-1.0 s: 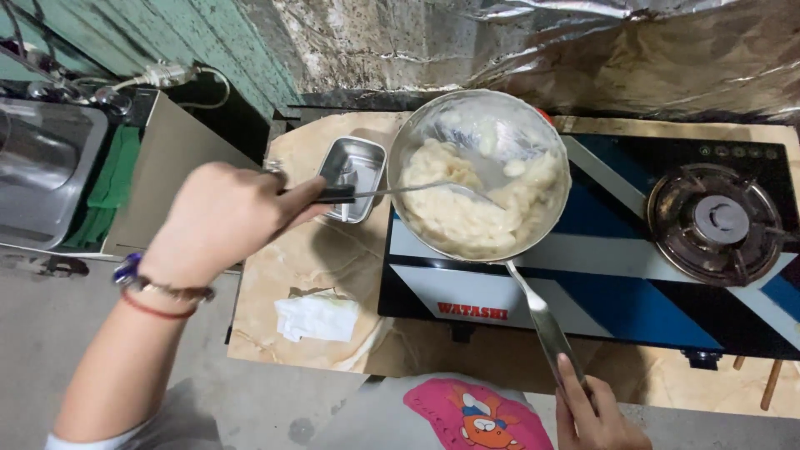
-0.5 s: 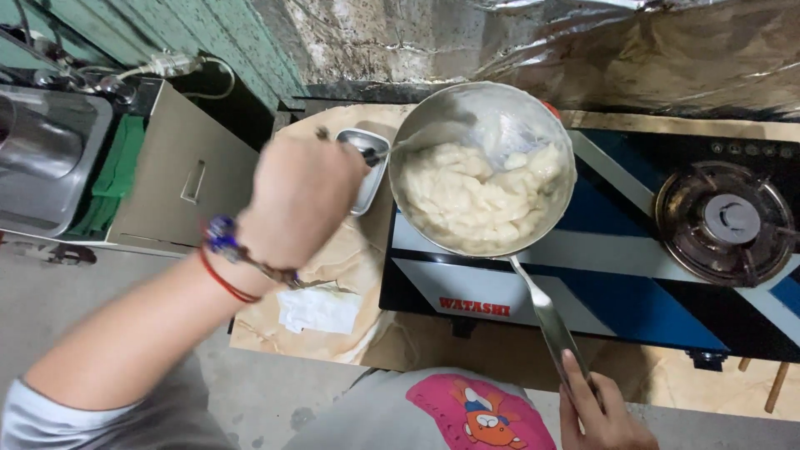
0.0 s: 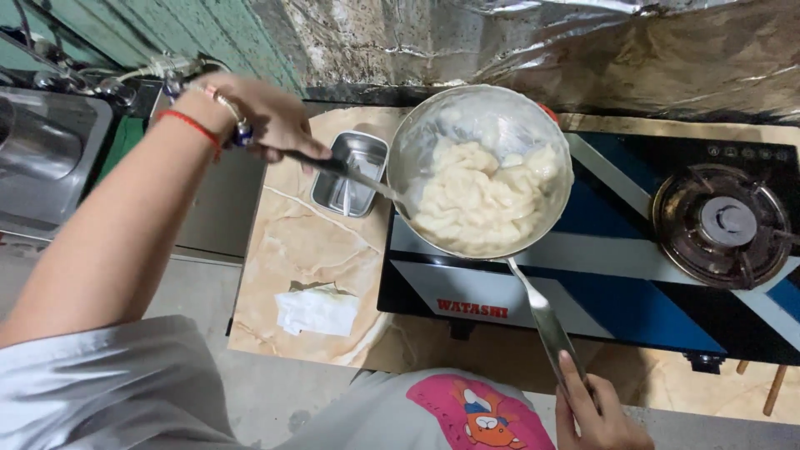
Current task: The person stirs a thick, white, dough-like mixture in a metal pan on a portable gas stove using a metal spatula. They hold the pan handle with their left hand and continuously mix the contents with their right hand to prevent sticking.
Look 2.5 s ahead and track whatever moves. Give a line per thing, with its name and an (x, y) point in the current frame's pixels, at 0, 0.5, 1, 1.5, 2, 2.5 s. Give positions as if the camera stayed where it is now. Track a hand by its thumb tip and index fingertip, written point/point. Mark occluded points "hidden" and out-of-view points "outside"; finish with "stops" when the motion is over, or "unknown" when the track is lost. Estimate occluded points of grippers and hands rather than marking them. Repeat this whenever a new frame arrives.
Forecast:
metal spatula with black handle: (362, 180) (399, 217) (385, 203) (390, 201) (413, 204) (425, 215)
left hand: (330, 161)/(283, 172) (323, 234)/(340, 216) (352, 230)/(330, 223) (340, 229)/(323, 256) (360, 257)/(364, 290) (378, 277)/(386, 309)

